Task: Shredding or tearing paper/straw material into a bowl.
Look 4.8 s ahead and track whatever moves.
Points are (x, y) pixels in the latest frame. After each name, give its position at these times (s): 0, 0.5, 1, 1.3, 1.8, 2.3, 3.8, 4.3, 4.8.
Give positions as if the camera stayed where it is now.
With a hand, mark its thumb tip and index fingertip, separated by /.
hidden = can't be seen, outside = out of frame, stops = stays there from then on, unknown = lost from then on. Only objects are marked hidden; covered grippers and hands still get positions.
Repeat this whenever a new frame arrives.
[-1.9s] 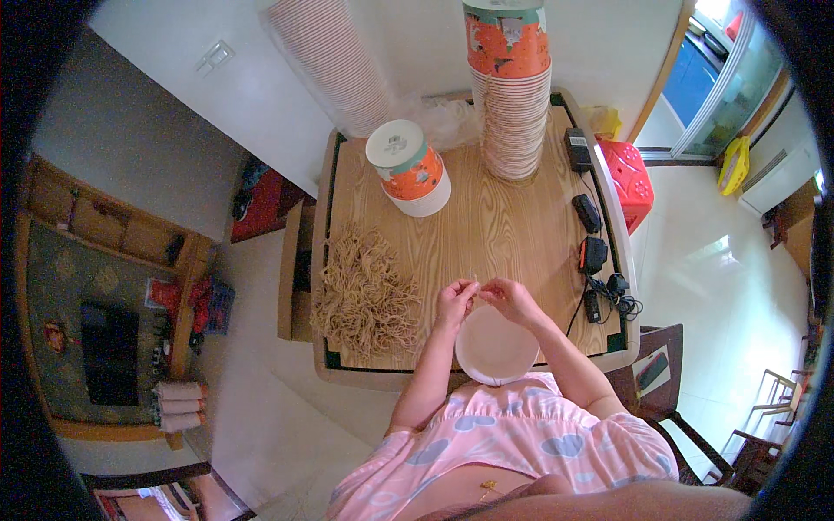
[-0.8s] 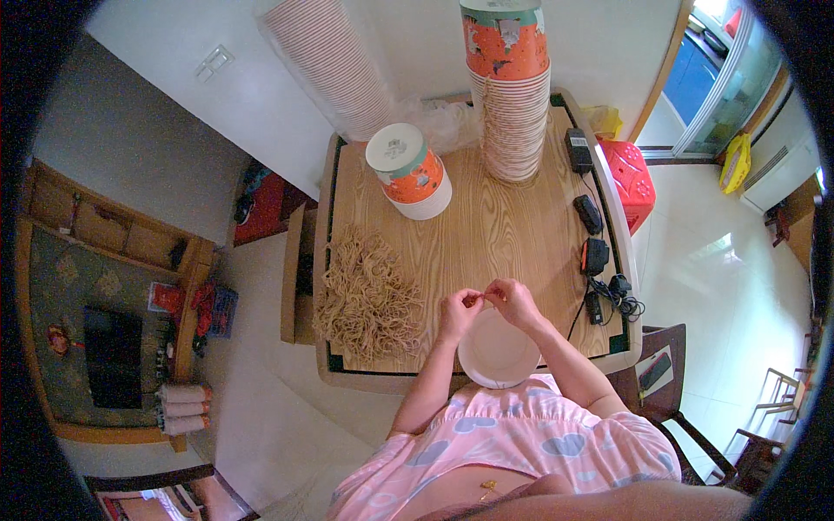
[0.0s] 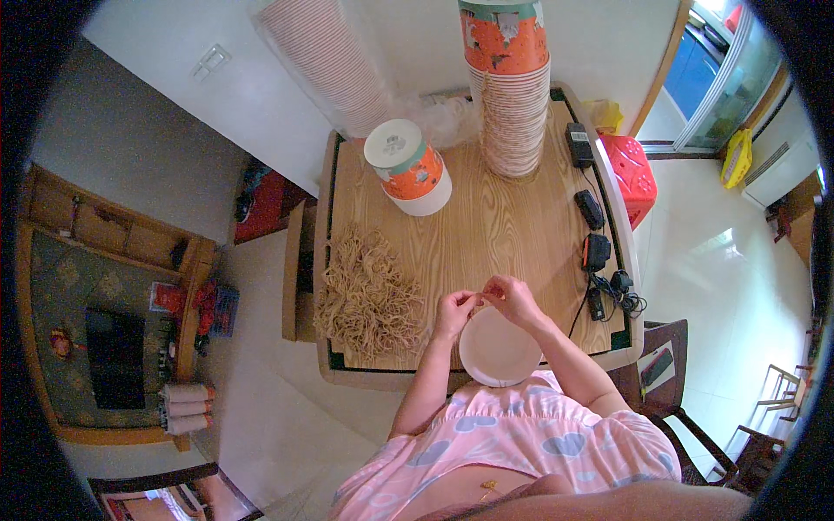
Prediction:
short tan twine string: (478, 296) (479, 294) (481, 290) (475, 291) (486, 295) (490, 301) (498, 331) (502, 332) (505, 335)
left hand: (477, 296)/(480, 296) (474, 289)/(472, 292) (477, 294)/(476, 293) (462, 295)/(460, 295) (483, 302)/(484, 302) (481, 298)/(485, 297) (491, 334)/(490, 332) (497, 335)/(493, 332) (503, 328)/(500, 324)
right hand: (487, 295)/(488, 293) (489, 294)/(490, 292) (486, 292)/(487, 293) (490, 293)/(492, 294) (489, 298)/(490, 299) (495, 301)/(497, 303) (505, 328)/(507, 323) (511, 334)/(517, 328) (518, 343)/(515, 332)

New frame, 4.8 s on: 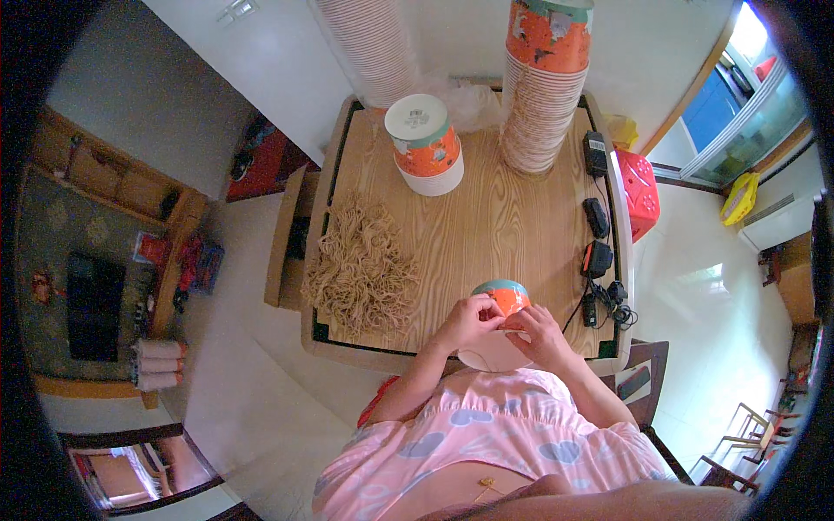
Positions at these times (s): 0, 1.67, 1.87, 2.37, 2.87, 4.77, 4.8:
orange and green paper bucket: (499, 327) (497, 309) (469, 278) (501, 276) (513, 291) (571, 10) (571, 10)
short tan twine string: (502, 327) (508, 281) (497, 279) (473, 273) (469, 271) hidden hidden
left hand: (501, 320)/(498, 315) (490, 289)/(490, 267) (505, 287)/(508, 265) (470, 276)/(452, 263) (471, 288)/(470, 278) (466, 278)/(454, 263) (467, 278)/(454, 263)
right hand: (515, 337)/(514, 325) (531, 295)/(533, 278) (503, 292)/(502, 271) (485, 277)/(475, 275) (535, 243)/(529, 244) (609, 2)/outside (608, 4)/outside

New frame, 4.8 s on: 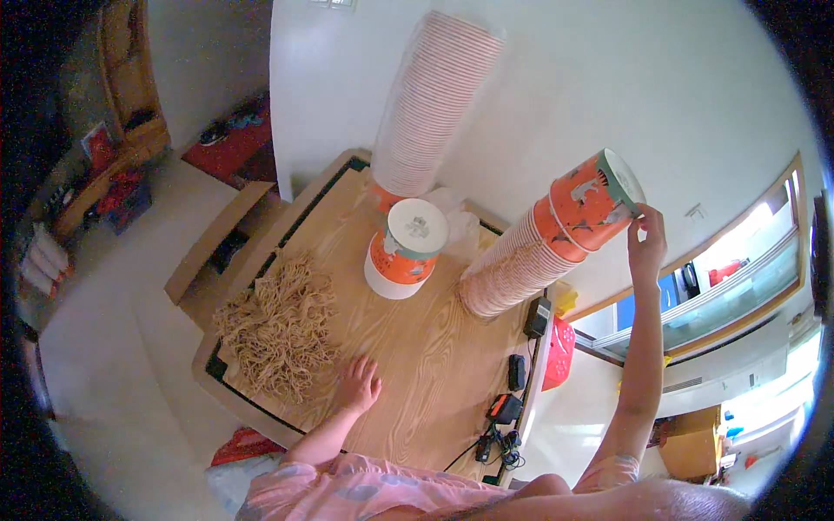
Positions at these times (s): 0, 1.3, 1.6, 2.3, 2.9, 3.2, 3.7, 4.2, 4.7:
orange and green paper bucket: (596, 199) (583, 209) stops
orange and green paper bucket: (410, 237) (410, 237) (410, 237) (410, 237) (414, 246) (411, 243) (409, 206) (410, 184) (407, 388)
left hand: (379, 382)/(373, 365) (378, 382)/(373, 364) (379, 381)/(373, 364) (384, 288)/(378, 276) (369, 259)/(366, 262) (363, 258)/(361, 260) (379, 255)/(376, 251) (354, 157)/(373, 169) (314, 288)/(308, 286)
right hand: (637, 223)/(640, 207) (616, 237)/(620, 210) (617, 249)/(618, 214) (475, 287)/(476, 281) (441, 278)/(439, 282) (439, 274)/(435, 278) (457, 273)/(452, 267) (434, 237)/(457, 197) (449, 390)/(450, 376)

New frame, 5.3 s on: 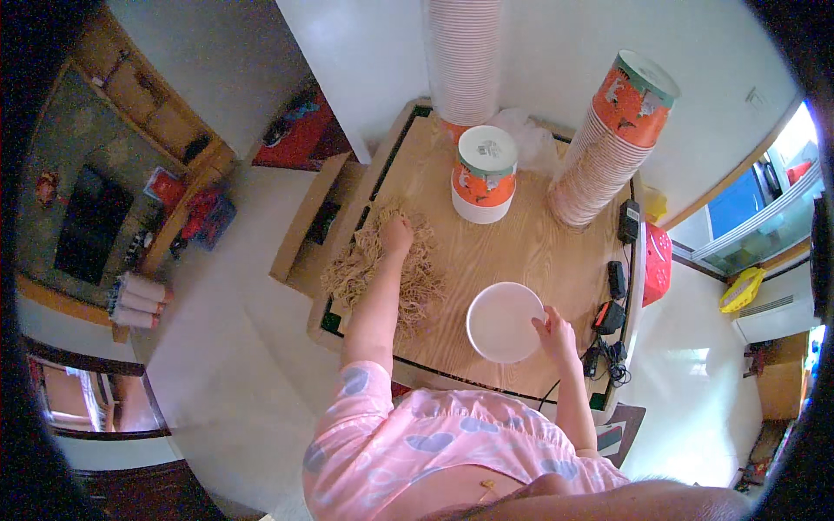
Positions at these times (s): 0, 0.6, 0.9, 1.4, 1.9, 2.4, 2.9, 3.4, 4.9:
short tan twine string: hidden (382, 207) (385, 244) (495, 352) (489, 365) (491, 355) (504, 352) (504, 352) (518, 330)
left hand: (408, 223)/(404, 227) (380, 200)/(381, 205) (380, 232)/(380, 232) (491, 353)/(492, 351) (479, 367)/(478, 364) (493, 371)/(494, 352) (496, 351)/(498, 348) (497, 352)/(498, 351) (511, 331)/(513, 327)
right hand: (537, 324)/(544, 313) (564, 339)/(569, 323) (537, 347)/(535, 337) (506, 348)/(503, 336) (503, 373)/(500, 370) (501, 366)/(504, 364) (512, 359)/(512, 356) (510, 353)/(511, 353) (522, 333)/(525, 334)

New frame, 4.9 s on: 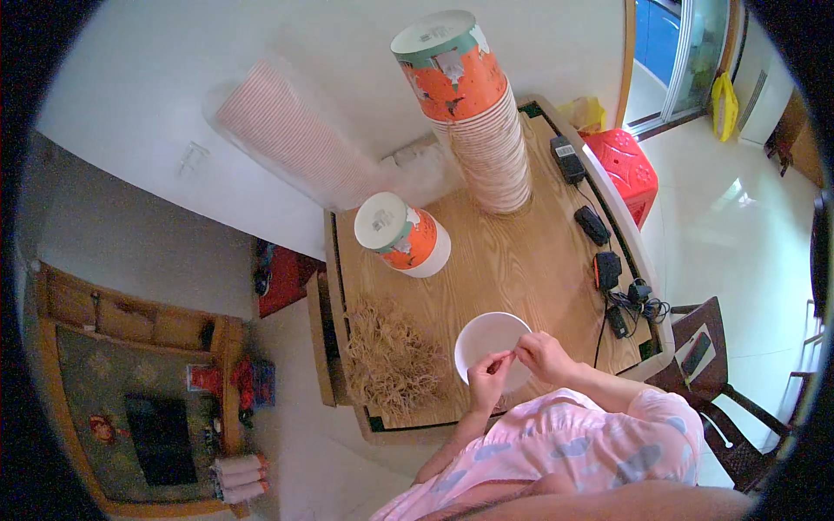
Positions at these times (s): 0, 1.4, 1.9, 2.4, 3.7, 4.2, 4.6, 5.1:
orange and green paper bucket: (494, 349) (495, 375) (495, 375) (495, 375) (496, 385) (522, 386) (528, 389) (531, 388)
short tan twine string: (513, 353) (518, 351) (522, 352) (522, 350) (517, 345) (517, 344) (526, 343) (527, 342)
right hand: (518, 355)/(521, 353) (529, 359)/(525, 345) (525, 359)/(525, 346) (524, 359)/(525, 346) (525, 346)/(526, 343) (525, 342)/(527, 337) (532, 341)/(531, 338) (537, 333)/(538, 332)

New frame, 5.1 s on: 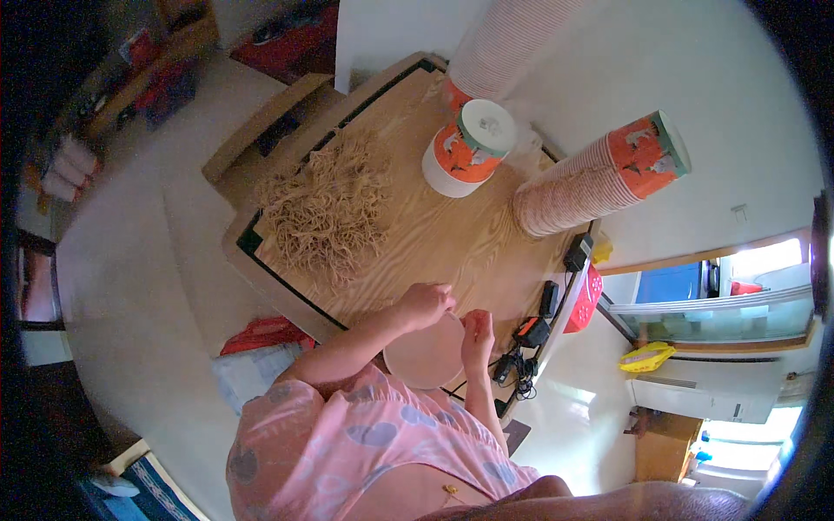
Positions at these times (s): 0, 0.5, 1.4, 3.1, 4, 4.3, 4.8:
right hand: (470, 317)/(471, 317) (468, 317)/(470, 317) (470, 318)/(476, 318) (448, 324)/(456, 321) (455, 317)/(460, 315) (467, 310)/(471, 309) (461, 317)/(460, 314)

